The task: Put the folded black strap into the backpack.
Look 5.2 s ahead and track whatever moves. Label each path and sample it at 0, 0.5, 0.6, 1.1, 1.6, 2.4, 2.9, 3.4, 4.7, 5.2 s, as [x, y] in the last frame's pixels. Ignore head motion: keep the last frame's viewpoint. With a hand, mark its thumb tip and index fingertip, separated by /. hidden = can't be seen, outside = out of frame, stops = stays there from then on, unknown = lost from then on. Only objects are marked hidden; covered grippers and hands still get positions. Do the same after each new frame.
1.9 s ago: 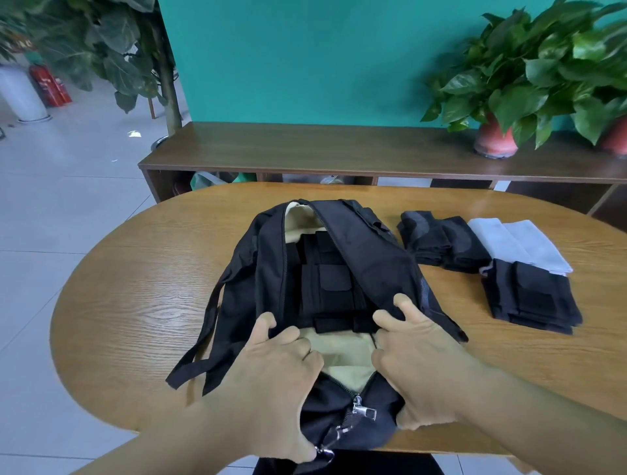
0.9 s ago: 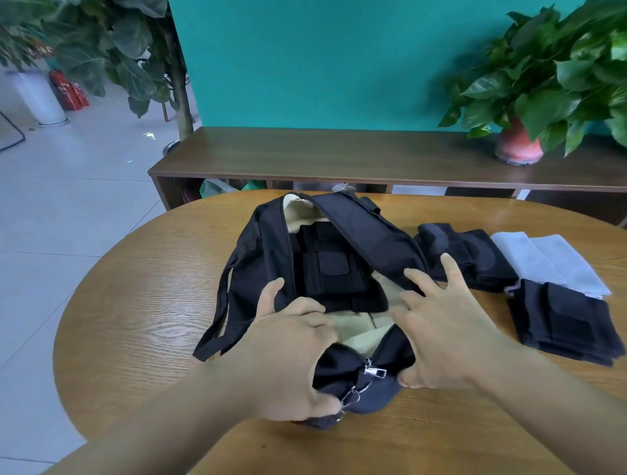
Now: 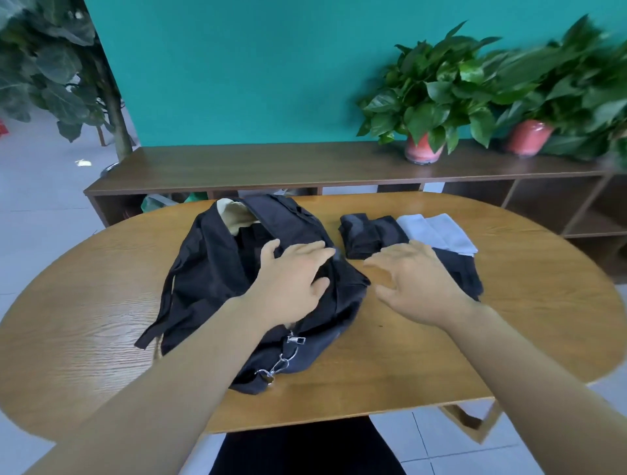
folded black strap: [460, 270] [460, 270] [446, 272] [423, 276] [432, 266] [265, 280] [263, 307] [265, 313] [271, 311] [271, 311]
left hand: [325, 272]/[335, 242] [416, 271]/[417, 258] [419, 270]/[416, 262] [396, 271]/[395, 276] [403, 262]/[397, 267] [245, 281]/[226, 296] [246, 314]/[222, 304] [252, 317]/[255, 307] [401, 273]/[392, 259] [401, 259]/[401, 257]
right hand: [374, 282]/[361, 266] [478, 268]/[476, 265] [471, 268]/[475, 263] [442, 281]/[446, 278] [457, 261]/[460, 264] [298, 266]/[298, 266] [292, 298]/[298, 293] [273, 321]/[275, 304] [430, 279]/[447, 262] [439, 275]/[448, 269]

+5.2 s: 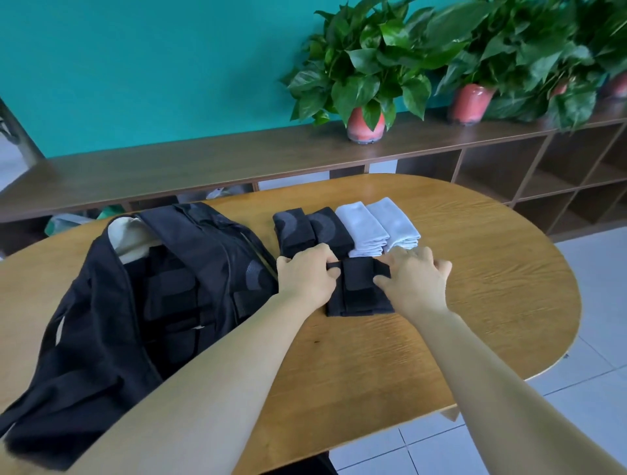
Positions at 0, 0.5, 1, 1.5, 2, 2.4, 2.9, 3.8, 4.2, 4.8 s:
folded black strap: [360, 284] [232, 259] [179, 330] [175, 352] [170, 353] [168, 353] [168, 350] [166, 343] hidden hidden
folded black strap: hidden [337, 298] [337, 298] [337, 298] [337, 298] [337, 298] [337, 298] [357, 280] [256, 258] [164, 350]
left hand: [334, 260]/[335, 257] [203, 239]/[198, 244] [148, 314]/[148, 317] [145, 355]/[138, 350] [162, 375]/[143, 368] [154, 375]/[139, 362] [270, 269]/[277, 278] [338, 261]/[346, 257] [226, 243]/[232, 233] [136, 343]/[141, 330]
right hand: [378, 272]/[388, 263] [257, 236]/[266, 234] [197, 305]/[198, 295] [184, 342]/[202, 322] [163, 379]/[187, 358] [168, 373]/[202, 358] [354, 263]/[347, 261] [375, 271]/[376, 271] [280, 242]/[300, 249] [188, 331]/[190, 327]

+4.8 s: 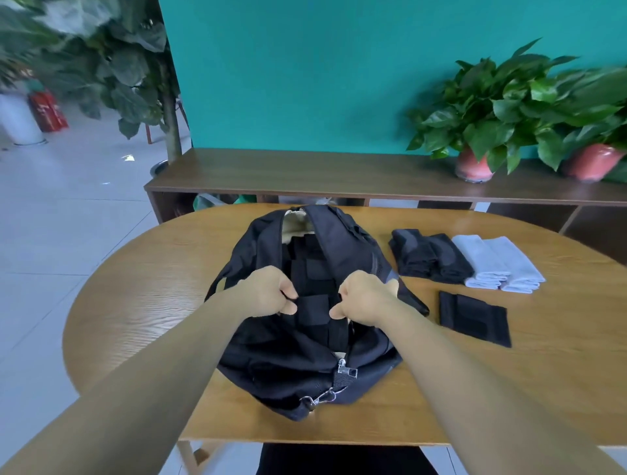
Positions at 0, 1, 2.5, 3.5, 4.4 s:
folded black strap: [474, 317] [474, 317] [470, 314] [315, 311] [294, 321]
left hand: [295, 307]/[297, 298] [293, 309]/[282, 305] [462, 306]/[449, 284] [302, 306]/[300, 298] [265, 311]/[271, 287]
right hand: [339, 309]/[349, 305] [322, 343]/[319, 315] [482, 325]/[502, 309] [334, 320]/[344, 299] [293, 342]/[285, 311]

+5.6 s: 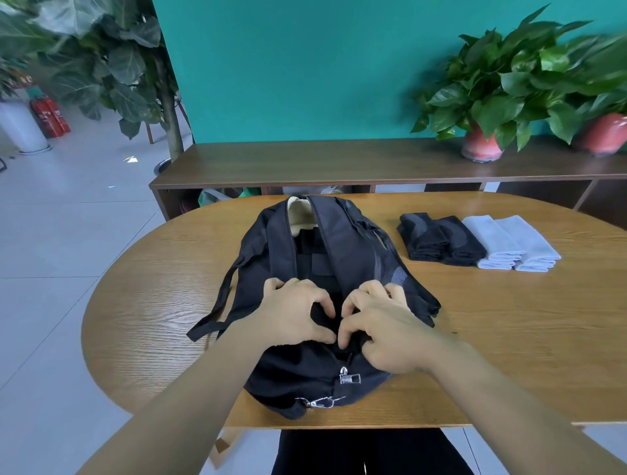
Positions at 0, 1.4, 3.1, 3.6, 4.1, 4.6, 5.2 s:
black backpack: [323, 304] [328, 309] [329, 306] [331, 305] [321, 288] stops
folded black strap: [325, 318] [317, 292] [345, 303] stops
left hand: [340, 337]/[335, 315] [289, 282]/[288, 247] [313, 311]/[301, 279] [317, 294]/[330, 270] [338, 271]/[359, 243] [413, 241]/[426, 227] [417, 216]/[431, 203]
right hand: [365, 331]/[331, 337] [308, 303]/[307, 275] [372, 327]/[355, 292] [350, 307]/[341, 275] [407, 280]/[396, 260] [485, 273]/[473, 257] [466, 228]/[488, 219]

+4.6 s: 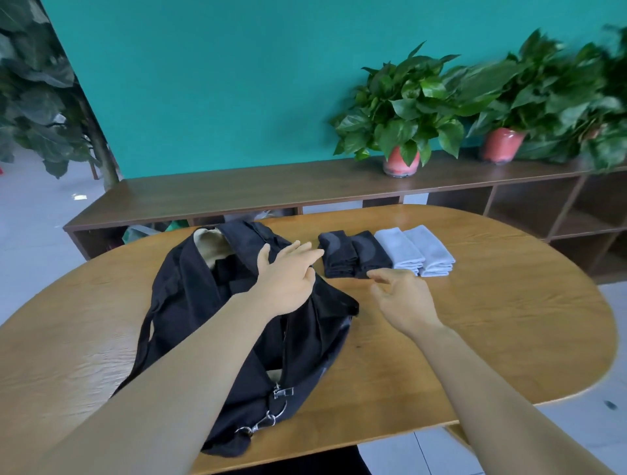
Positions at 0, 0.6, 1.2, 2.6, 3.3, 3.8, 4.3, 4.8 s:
black sleeve with gray pattern: [338, 251] [338, 251] [355, 276] [410, 321] [409, 315] [412, 309] [384, 282] [266, 312]
black sleeve with gray pattern: [370, 251] [370, 251] [380, 265] [400, 286] stops
left hand: [305, 263]/[321, 247] [330, 235]/[343, 221] [344, 259]/[358, 245] [382, 310]/[378, 279] [388, 320]/[398, 305] [405, 313]/[398, 278] [364, 277]/[360, 277] [245, 299]/[248, 300]
right hand: [375, 285]/[367, 271] [371, 243]/[392, 231] [384, 259]/[398, 240] [443, 301]/[461, 288] [418, 296]/[443, 298] [421, 314]/[437, 292] [398, 278]/[419, 254] [282, 299]/[298, 270]

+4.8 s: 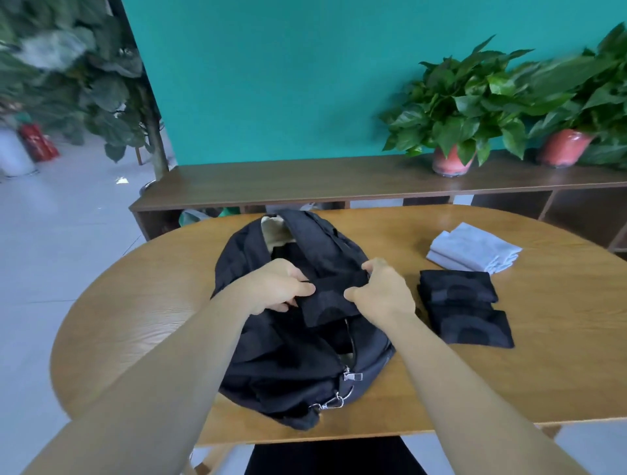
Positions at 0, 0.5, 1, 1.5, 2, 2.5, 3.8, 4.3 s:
black sleeve with gray pattern: [331, 299] [310, 329] [292, 333] [288, 331] [289, 333] hidden [318, 331] [318, 331]
black sleeve with gray pattern: [472, 328] [472, 328] [472, 328] [472, 328] [472, 328] [472, 328] [478, 366] [390, 287]
left hand: [313, 285]/[314, 286] [293, 319]/[281, 329] [291, 313]/[282, 319] [251, 335]/[282, 306] [249, 329]/[272, 345] [358, 305]/[382, 304] [453, 347]/[442, 333] [370, 273]/[356, 283]
right hand: [349, 288]/[363, 262] [326, 322]/[338, 296] [293, 331]/[292, 327] [299, 334]/[289, 330] [310, 341]/[287, 336] [399, 311]/[384, 304] [482, 347]/[492, 338] [407, 269]/[411, 267]

